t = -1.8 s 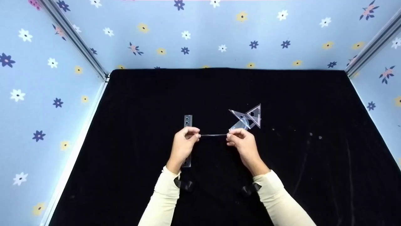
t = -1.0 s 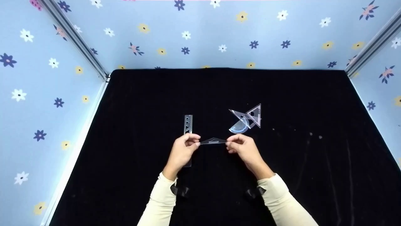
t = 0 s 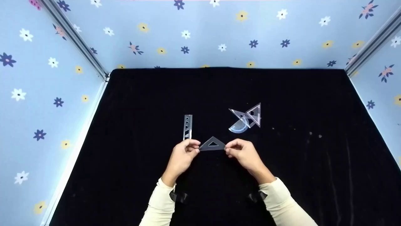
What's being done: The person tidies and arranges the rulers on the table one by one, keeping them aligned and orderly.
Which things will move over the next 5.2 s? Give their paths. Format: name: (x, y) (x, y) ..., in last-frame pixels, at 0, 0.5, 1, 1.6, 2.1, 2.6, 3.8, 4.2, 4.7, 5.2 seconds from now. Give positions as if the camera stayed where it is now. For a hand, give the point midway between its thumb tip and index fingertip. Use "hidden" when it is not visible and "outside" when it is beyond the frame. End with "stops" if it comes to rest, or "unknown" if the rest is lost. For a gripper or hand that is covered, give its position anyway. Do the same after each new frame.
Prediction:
clear gray set square with triangular cutout: (212, 144) (212, 146) (212, 147) (211, 147) (211, 147) (210, 149) (208, 152) stops
left hand: (194, 144) (195, 146) (195, 146) (194, 147) (193, 147) (191, 148) (190, 152) (191, 151) (191, 152) (191, 154)
right hand: (221, 146) (221, 148) (221, 148) (221, 149) (220, 150) (219, 150) (216, 154) (218, 155) stops

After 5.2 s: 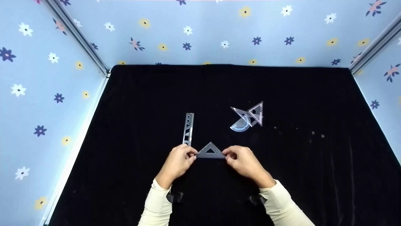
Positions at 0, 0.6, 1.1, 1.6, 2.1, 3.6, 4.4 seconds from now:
left hand: (192, 152) (189, 147) (185, 143) (185, 142) (185, 142) (211, 149) (235, 147)
right hand: (221, 153) (220, 153) (220, 154) (218, 156) (219, 155) (238, 138) (259, 128)

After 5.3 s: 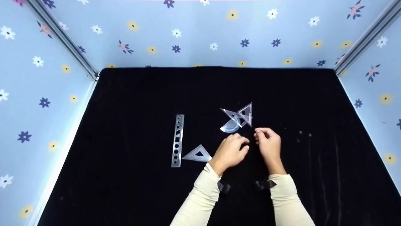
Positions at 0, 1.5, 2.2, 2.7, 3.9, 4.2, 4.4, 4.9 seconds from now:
left hand: (243, 141) (248, 135) stops
right hand: (252, 127) (255, 125) (255, 114) (254, 110) (248, 104) (252, 105) (254, 106) (258, 106)

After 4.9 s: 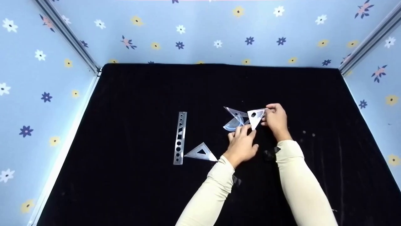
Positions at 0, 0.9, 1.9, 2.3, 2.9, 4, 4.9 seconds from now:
pink set square with oval hole: (256, 117) (257, 116) (258, 116) (258, 116) (258, 116) (256, 117) (249, 123)
left hand: (252, 135) (252, 134) (252, 134) (252, 133) (252, 134) (245, 128) (237, 129)
right hand: (261, 105) (263, 106) (265, 107) (264, 107) (266, 106) (264, 110) (260, 117)

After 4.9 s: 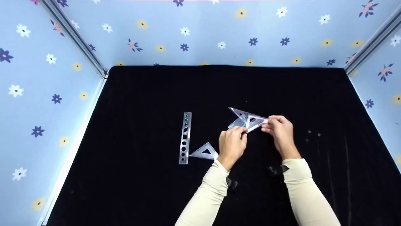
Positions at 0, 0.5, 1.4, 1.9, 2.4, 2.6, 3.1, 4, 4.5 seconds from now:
pink set square with oval hole: (254, 122) (250, 124) (246, 129) (244, 133) (242, 135) (241, 136) (240, 138) (239, 142) (239, 146)
left hand: (242, 129) (236, 129) (230, 132) (226, 135) (224, 137) (223, 138) (222, 140) (222, 143) (222, 148)
right hand: (264, 117) (261, 120) (257, 127) (254, 133) (253, 136) (252, 137) (249, 140) (249, 142) (246, 147)

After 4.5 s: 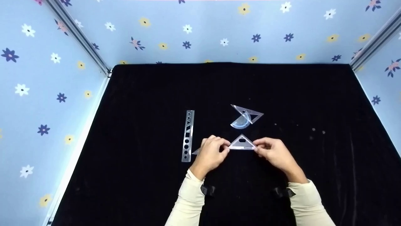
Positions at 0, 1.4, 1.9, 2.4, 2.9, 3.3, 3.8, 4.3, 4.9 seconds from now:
pink set square with oval hole: (242, 143) (243, 148) (243, 148) (243, 149) stops
right hand: (249, 144) (250, 151) stops

